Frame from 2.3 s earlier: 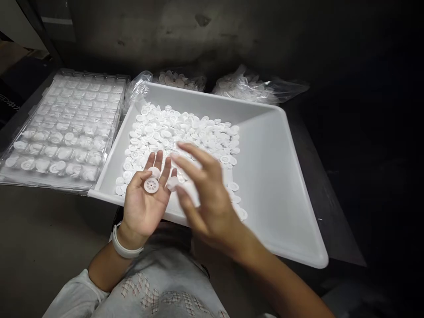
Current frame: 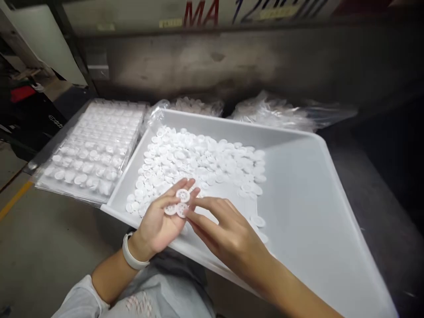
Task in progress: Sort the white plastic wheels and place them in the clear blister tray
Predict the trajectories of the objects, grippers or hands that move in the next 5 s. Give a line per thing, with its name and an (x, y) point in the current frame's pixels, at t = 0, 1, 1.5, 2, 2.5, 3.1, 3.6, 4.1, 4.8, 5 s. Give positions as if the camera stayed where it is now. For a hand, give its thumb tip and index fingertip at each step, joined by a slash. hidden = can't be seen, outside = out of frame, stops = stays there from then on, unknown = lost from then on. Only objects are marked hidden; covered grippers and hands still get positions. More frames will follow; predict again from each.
white plastic wheel: (170, 209) (166, 212) (166, 211) (171, 213) stops
white plastic wheel: (183, 195) (177, 194) (178, 194) (181, 198) (186, 202) (187, 202) (194, 196) stops
white plastic wheel: hidden hidden hidden (193, 191) (186, 189) (186, 188) stops
left hand: (185, 200)/(187, 181) (167, 189)/(176, 176) (168, 190)/(177, 176) (170, 190)/(182, 180) (175, 192)/(188, 182) (175, 191)/(188, 181) (172, 190)/(189, 181) stops
right hand: (194, 217)/(185, 214) (192, 219)/(188, 218) (183, 229)/(176, 229) (194, 197)/(191, 188) (194, 199)/(186, 192) (186, 201)/(193, 204) (199, 205)/(200, 199) (202, 218)/(191, 220) (184, 251)/(189, 237) (178, 244)/(182, 234)

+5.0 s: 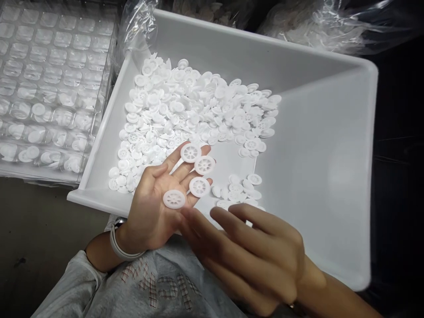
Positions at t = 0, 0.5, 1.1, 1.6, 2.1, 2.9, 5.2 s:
white plastic wheel: (174, 199) (192, 179) (187, 177) (186, 177) (181, 174) (230, 245) (265, 288)
white plastic wheel: (205, 165) (213, 171) (216, 174) (218, 175) (210, 170) (226, 205) (245, 235)
white plastic wheel: (199, 186) (207, 187) (206, 187) (207, 194) (203, 190) (206, 225) (227, 251)
white plastic wheel: (191, 153) (200, 156) (203, 158) (204, 158) (197, 154) (257, 220) (276, 254)
left hand: (171, 157)/(195, 140) (177, 157)/(205, 143) (182, 158)/(210, 144) (189, 171)/(208, 147) (177, 162)/(201, 143) (193, 194)/(184, 152) unknown
right hand: (184, 235)/(188, 219) (203, 202)/(194, 203) (204, 200)/(194, 196) (211, 212)/(200, 214) unknown

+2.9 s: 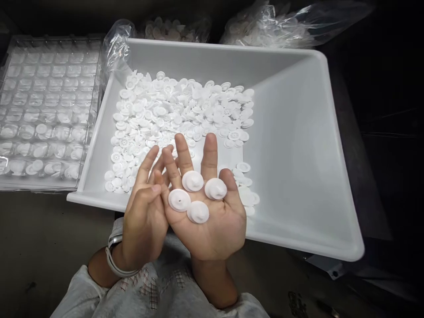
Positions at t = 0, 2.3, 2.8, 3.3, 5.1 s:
white plastic wheel: (197, 212) (216, 233) (219, 232) (218, 229) hidden
white plastic wheel: (193, 181) (202, 198) (205, 197) (203, 194) hidden
white plastic wheel: (179, 200) (188, 212) (191, 209) (189, 206) hidden
white plastic wheel: (215, 188) (224, 208) (226, 206) (226, 205) hidden
right hand: (222, 178)/(214, 132) (228, 185)/(205, 154) (225, 181)/(207, 152) (227, 180)/(195, 152) unknown

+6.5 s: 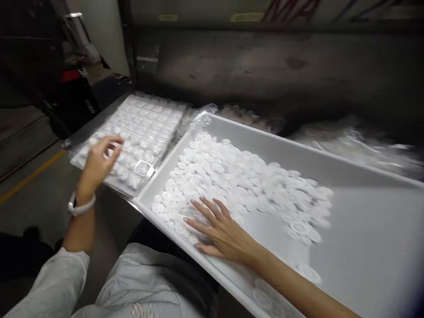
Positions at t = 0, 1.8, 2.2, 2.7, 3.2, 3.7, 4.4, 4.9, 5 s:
handful of white plastic wheels: hidden (194, 175) (192, 214) (189, 204) (191, 201) (193, 206) (197, 204) stops
left hand: (121, 146)/(121, 142) (174, 198)/(176, 193) (190, 193)/(201, 188) (181, 184)/(195, 179) (186, 183)/(193, 175) (194, 184)/(203, 170) (193, 184)/(206, 172) (195, 184)/(211, 172) (195, 185)/(211, 172)
right hand: (193, 237)/(183, 215) (181, 181)/(184, 171) (186, 214)/(188, 215) (182, 210)/(177, 193) (202, 194)/(194, 172) (198, 190)/(195, 185) (217, 190)/(208, 184) (209, 187)/(204, 176) (209, 185)/(205, 175)

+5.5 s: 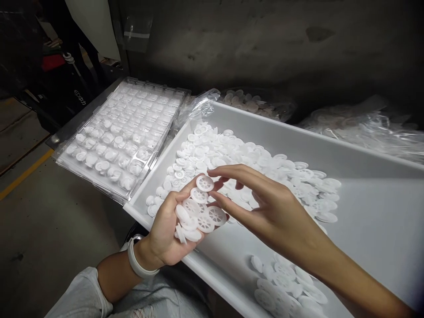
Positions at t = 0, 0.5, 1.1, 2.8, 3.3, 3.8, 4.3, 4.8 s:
handful of white plastic wheels: (197, 213) (194, 211) (194, 212) (201, 220) (202, 225) (197, 226) stops
left hand: (192, 187)/(211, 170) (188, 188)/(202, 173) (189, 189)/(205, 173) (198, 195)/(217, 180) (201, 197)/(222, 184) (199, 199)/(221, 184) (204, 205)/(219, 183) (203, 206)/(220, 182)
right hand: (215, 191)/(209, 175) (228, 223)/(219, 214) (231, 212)/(235, 199) unknown

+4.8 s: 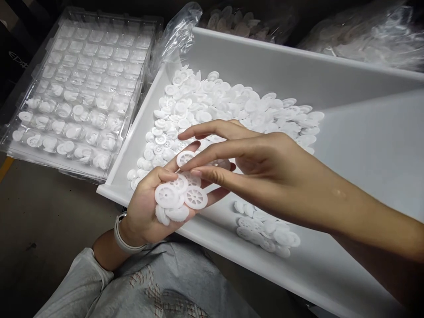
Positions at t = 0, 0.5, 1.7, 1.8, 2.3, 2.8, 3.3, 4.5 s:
handful of white plastic wheels: (180, 194) (179, 195) (178, 193) (177, 192) (183, 186) (186, 187) stops
left hand: (184, 170)/(203, 136) (184, 170)/(193, 137) (178, 159)/(196, 136) (175, 156)/(195, 134) (166, 154)/(194, 135) (182, 187)/(196, 137) (182, 177)/(195, 137) (180, 178)/(192, 140)
right hand: (191, 172)/(180, 179) (190, 181)/(176, 180) (211, 179)/(189, 171) (208, 189)/(189, 171) (231, 201)/(202, 189) (248, 204)/(220, 202) (243, 194)/(223, 197) (219, 200)/(201, 198)

